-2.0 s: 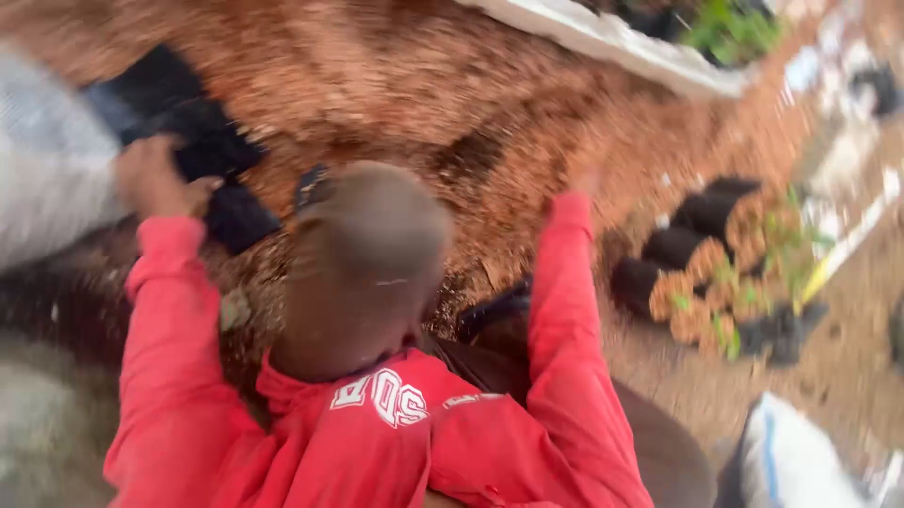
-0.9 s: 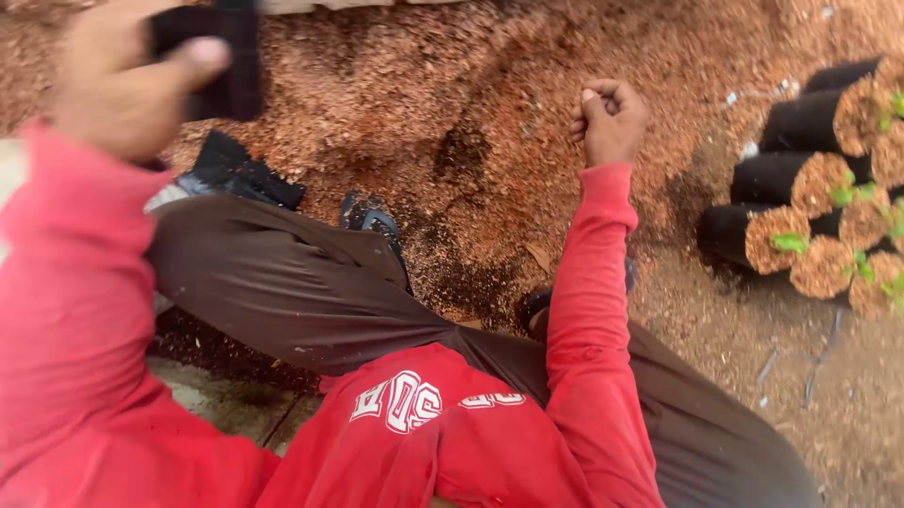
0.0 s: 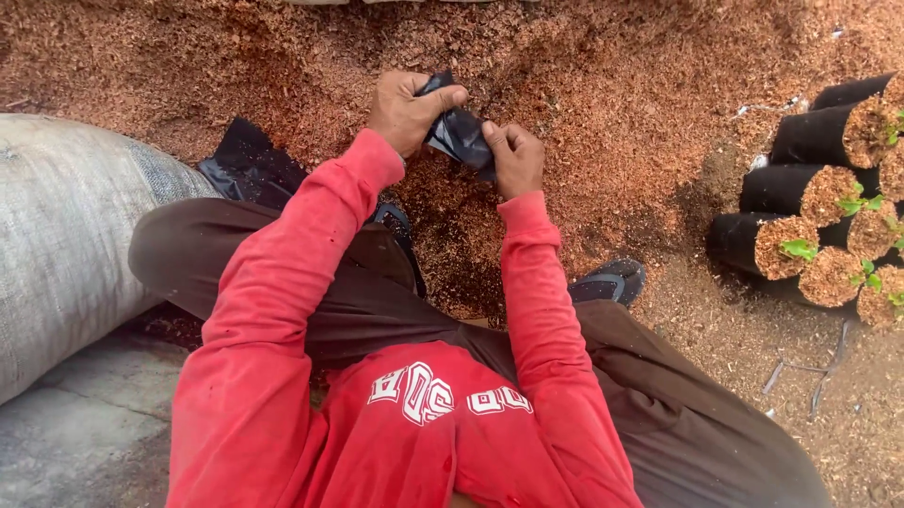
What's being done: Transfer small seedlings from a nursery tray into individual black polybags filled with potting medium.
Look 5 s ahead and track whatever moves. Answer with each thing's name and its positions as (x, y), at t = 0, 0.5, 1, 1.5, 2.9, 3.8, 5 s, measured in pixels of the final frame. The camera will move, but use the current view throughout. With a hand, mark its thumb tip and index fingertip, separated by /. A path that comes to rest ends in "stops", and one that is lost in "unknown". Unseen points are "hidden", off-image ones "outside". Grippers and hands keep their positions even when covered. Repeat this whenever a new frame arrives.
black polybag: (459, 131) (459, 132) (442, 139) (486, 137) (455, 175) (494, 245) (510, 228)
left hand: (461, 94)/(449, 113) (473, 158)/(450, 144) (435, 145)/(427, 145) (443, 130)/(461, 115) (438, 177)/(436, 176) (468, 242)/(489, 219) (488, 215)/(495, 187)
right hand: (491, 126)/(493, 143) (457, 143)/(460, 152) (455, 151)/(457, 160) (512, 143)/(518, 147) (443, 204)/(445, 205) (585, 189)/(574, 203) (573, 161)/(559, 153)

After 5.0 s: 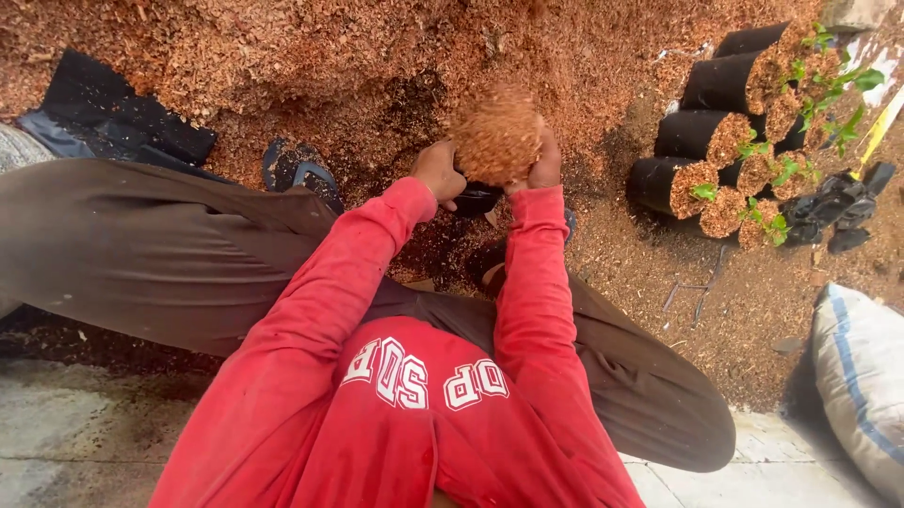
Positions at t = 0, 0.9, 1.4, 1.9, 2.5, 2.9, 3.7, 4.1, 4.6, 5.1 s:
black polybag: (476, 195) (468, 166) (479, 169) (496, 174) (510, 160) (508, 146) (496, 143) (497, 139) (503, 139) (496, 145)
left hand: (454, 183)/(456, 147) (435, 184)/(452, 136) (446, 192)/(468, 147) (468, 191)/(494, 148) (500, 160)/(492, 136) (485, 170)/(494, 107) (481, 161)/(478, 166) (477, 161)/(476, 163) (478, 144)/(480, 143) (478, 141)/(471, 153)
right hand: (547, 121)/(525, 108) (517, 129)/(498, 133) (556, 108)/(527, 134) (580, 84)/(562, 104) (540, 95)/(523, 105) (530, 150)/(521, 129) (497, 143)/(492, 145) (488, 155)/(482, 155) (496, 154)/(491, 150) (484, 163)/(477, 158)

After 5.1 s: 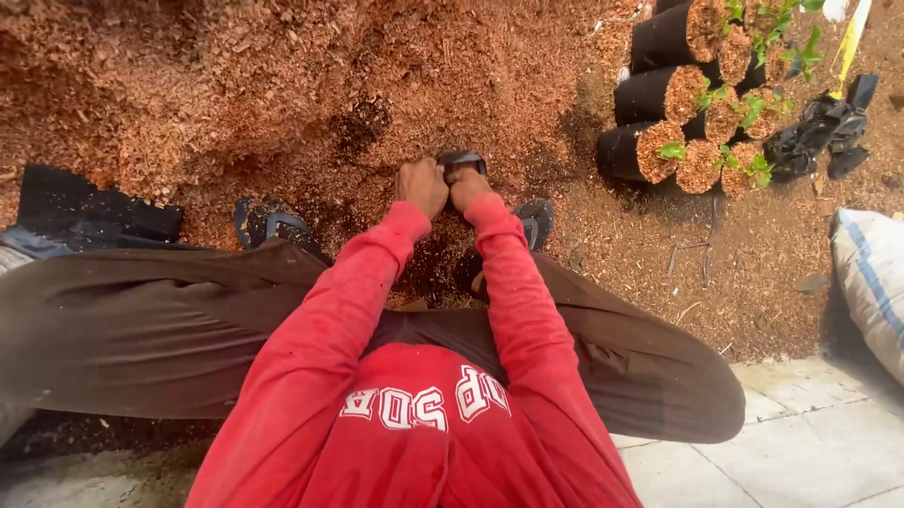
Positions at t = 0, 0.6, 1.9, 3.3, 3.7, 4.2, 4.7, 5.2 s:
black polybag: (460, 164) (473, 160) (453, 179) (481, 207) (481, 200) (477, 208) (470, 201) (486, 188)
left hand: (440, 163)/(436, 176) (451, 171)/(458, 162) (444, 162)/(446, 148) (470, 182)/(477, 175) (465, 171)/(467, 162) (459, 174)/(460, 160) (458, 165)/(455, 160) (467, 170)/(470, 157)
right hand: (454, 182)/(447, 179) (469, 188)/(464, 179) (463, 184)/(450, 179) (540, 143)/(539, 147) (505, 125)/(530, 119) (481, 190)/(471, 164) (481, 190)/(468, 183) (502, 186)/(483, 174)

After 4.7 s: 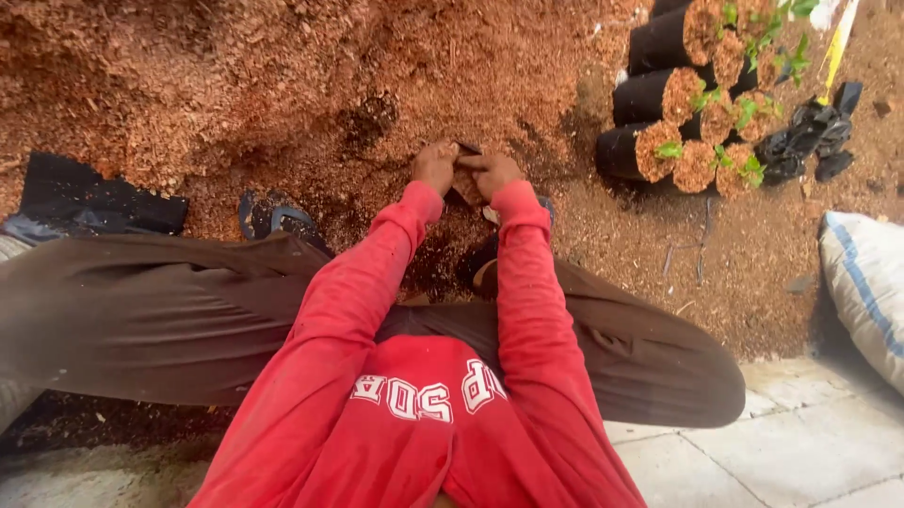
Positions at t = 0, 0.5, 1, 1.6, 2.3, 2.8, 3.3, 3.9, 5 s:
black polybag: (466, 176) (482, 160) (464, 163) (491, 163) (501, 149) (500, 169) (484, 158) (475, 143) (545, 172)
left hand: (452, 140)/(449, 136) (461, 143)/(464, 131) (458, 137)/(459, 134) (465, 149)/(458, 128) (470, 157)/(482, 139) (458, 175)/(483, 142) (457, 141)/(470, 125) (456, 127)/(462, 123) unknown
right hand: (477, 163)/(463, 157) (498, 157)/(477, 147) (464, 165)/(458, 157) (558, 91)/(544, 94) (508, 59)/(515, 63) (508, 110)/(532, 78) (492, 153)/(478, 139) (470, 159)/(468, 158) (487, 117)/(482, 104)

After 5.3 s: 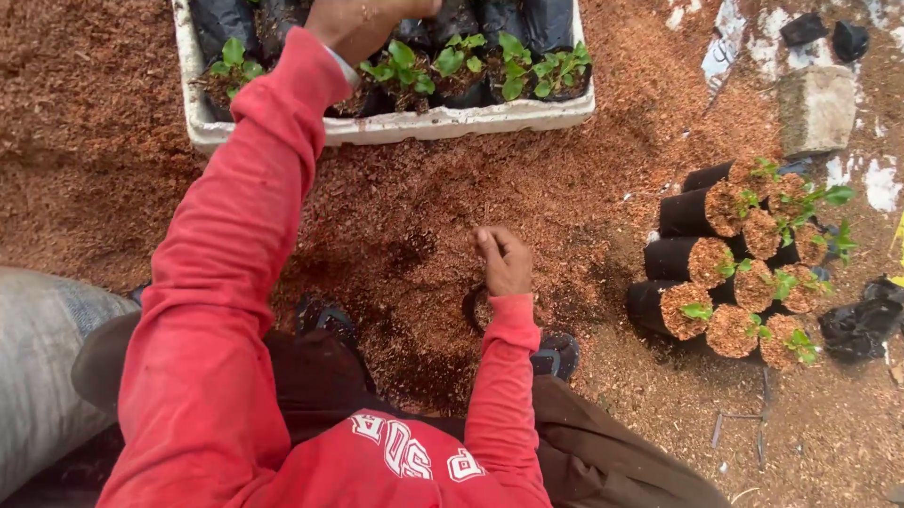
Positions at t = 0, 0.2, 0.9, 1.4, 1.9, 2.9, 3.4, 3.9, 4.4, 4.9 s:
green seedling with root ball: hidden (451, 137) (461, 250) (459, 237) (469, 240) (463, 248) (472, 251) (504, 259) (522, 252) (494, 232)
small black nursery bag: hidden (434, 154) (445, 253) (437, 243) (444, 242) (457, 218) (423, 201) hidden hidden hidden
left hand: (434, 32)/(437, 19) (417, 165)/(409, 122) (425, 276)/(432, 238) (416, 258)/(416, 247) (420, 243)/(418, 239) (443, 222)/(442, 207) (414, 194)/(427, 192) unknown
right hand: (480, 233)/(473, 230) (472, 221)/(472, 199) (482, 234)/(467, 226) (467, 235)/(460, 222) (465, 233)/(458, 223) (489, 236)/(471, 222) (502, 253)/(487, 229) (520, 256)/(518, 241) (487, 222)/(494, 201) (492, 233)/(523, 211)

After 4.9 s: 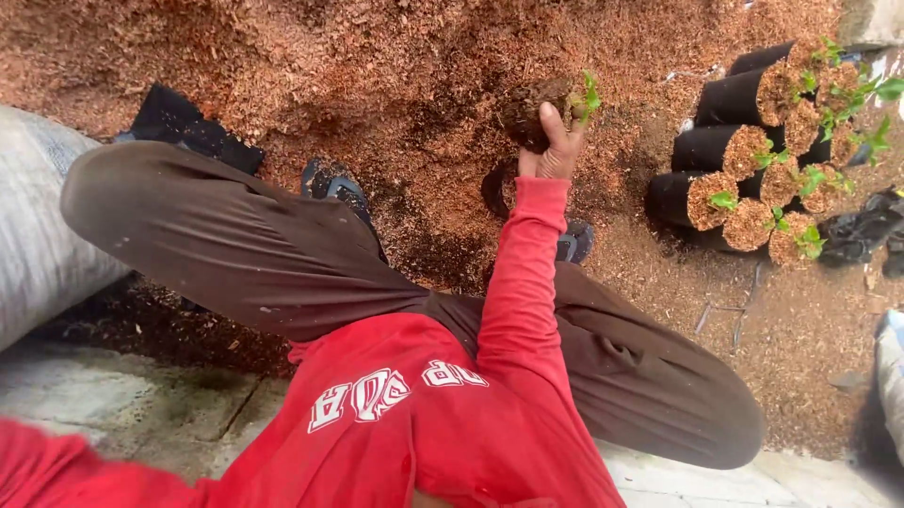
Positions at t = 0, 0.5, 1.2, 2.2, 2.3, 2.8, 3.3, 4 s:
black polybag: (500, 189) (500, 189) (500, 189) (518, 204) (514, 201) (510, 202) (502, 210) (499, 218)
green seedling with root ball: (545, 111) (496, 104) (515, 106) (532, 202) (526, 201) (509, 200) (509, 210) (515, 206)
left hand: (479, 169)/(501, 112) (485, 132)/(479, 70) (489, 107)/(496, 78) (499, 210)/(511, 186) (497, 217)/(508, 184) (498, 214)/(504, 181) (503, 236)/(506, 189) (511, 236)/(512, 191)
right hand: (549, 110)/(580, 90) (476, 125)/(515, 77) (482, 124)/(516, 75) (518, 207)/(538, 180) (506, 214)/(524, 184) (520, 221)/(532, 191) (531, 223)/(525, 199) (596, 186)/(596, 179)

